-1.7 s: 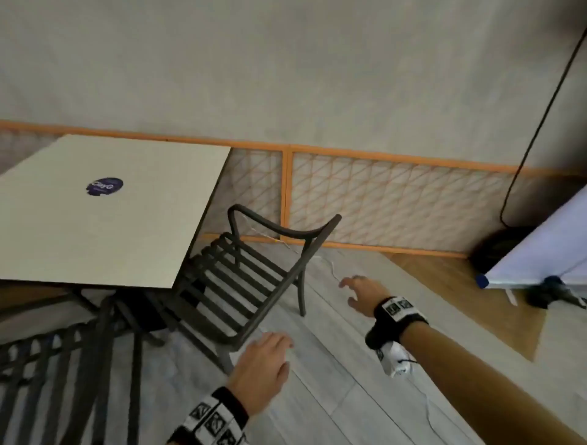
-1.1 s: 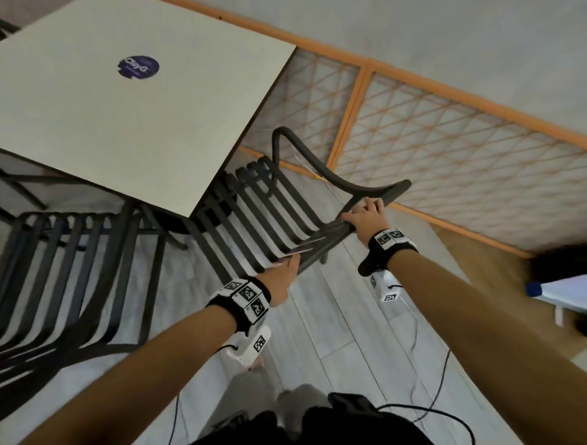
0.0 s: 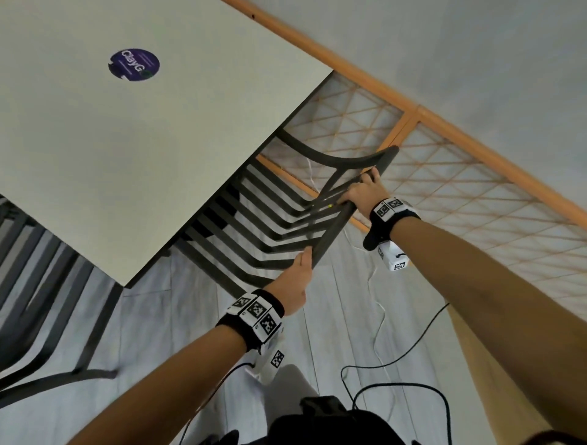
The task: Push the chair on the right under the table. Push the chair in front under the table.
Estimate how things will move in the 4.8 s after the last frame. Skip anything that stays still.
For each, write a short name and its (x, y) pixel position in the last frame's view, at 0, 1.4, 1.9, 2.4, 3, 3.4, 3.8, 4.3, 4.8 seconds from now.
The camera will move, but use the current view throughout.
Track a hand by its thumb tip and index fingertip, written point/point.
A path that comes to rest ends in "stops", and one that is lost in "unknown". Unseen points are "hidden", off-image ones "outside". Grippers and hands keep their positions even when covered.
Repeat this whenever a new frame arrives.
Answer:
dark slatted armchair: (280, 220) (259, 248) stops
dark slatted armchair: (41, 303) (41, 303) (41, 303) outside outside outside outside outside outside
left hand: (302, 282)/(307, 242) outside unknown
right hand: (348, 205)/(337, 203) (102, 324)/(75, 309) unknown

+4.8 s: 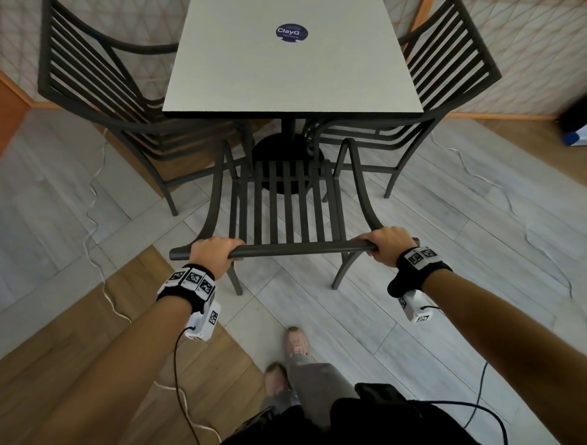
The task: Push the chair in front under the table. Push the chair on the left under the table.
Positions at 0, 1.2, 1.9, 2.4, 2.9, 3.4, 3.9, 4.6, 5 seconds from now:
dark slatted armchair: (287, 220) (173, 119) stops
dark slatted armchair: (142, 110) (142, 110) hidden hidden (92, 55) (85, 43) (98, 38) (130, 34) (129, 33)

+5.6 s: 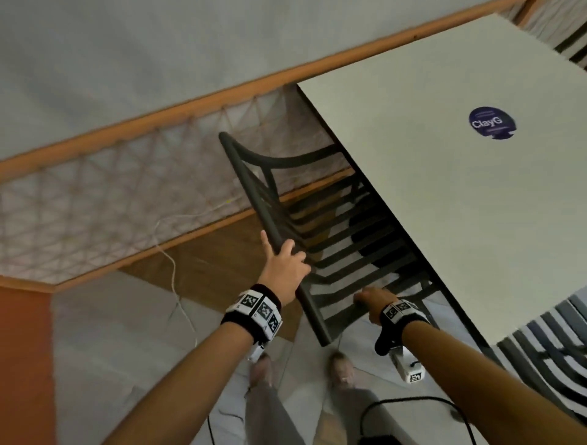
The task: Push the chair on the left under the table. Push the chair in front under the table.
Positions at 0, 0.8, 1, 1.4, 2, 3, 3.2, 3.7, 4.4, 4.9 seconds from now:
dark slatted armchair: (550, 362) (550, 362) (550, 362) (550, 362) (550, 362) outside outside outside outside outside
dark slatted armchair: (316, 239) (319, 237) (319, 237) (327, 243) (342, 249) stops
left hand: (295, 286)/(304, 273) (307, 276)/(308, 271) (307, 274)/(306, 271) (309, 306)/(321, 290) outside/(440, 409) (579, 396)/(551, 392) (568, 390)/(539, 395) (557, 400)/(543, 403) (559, 402)/(545, 404) outside/(548, 380)
right hand: (372, 310)/(355, 298) (366, 301)/(361, 307) (367, 301)/(364, 308) (393, 325)/(372, 291) (581, 430)/(584, 385) outside outside outside outside outside

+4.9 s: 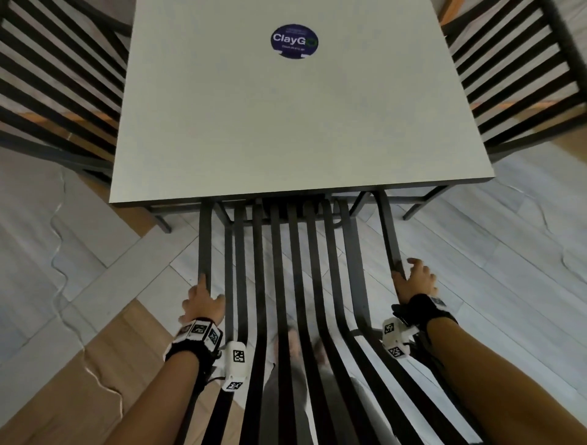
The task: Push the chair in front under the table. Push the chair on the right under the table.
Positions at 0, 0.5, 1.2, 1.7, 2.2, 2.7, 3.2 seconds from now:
dark slatted armchair: (514, 92) (514, 92) (514, 92) (433, 111) (420, 130) (417, 132) (421, 122)
dark slatted armchair: (293, 321) (346, 247) stops
left hand: (221, 296)/(202, 277) (252, 368)/(240, 338) (582, 247)/(564, 219) (534, 157)/(536, 128) (491, 155)/(492, 147) (491, 154)/(497, 142) (499, 163)/(490, 141)
right hand: (393, 273)/(408, 263) (455, 253)/(465, 239) outside outside (578, 84)/outside (578, 84)/outside outside

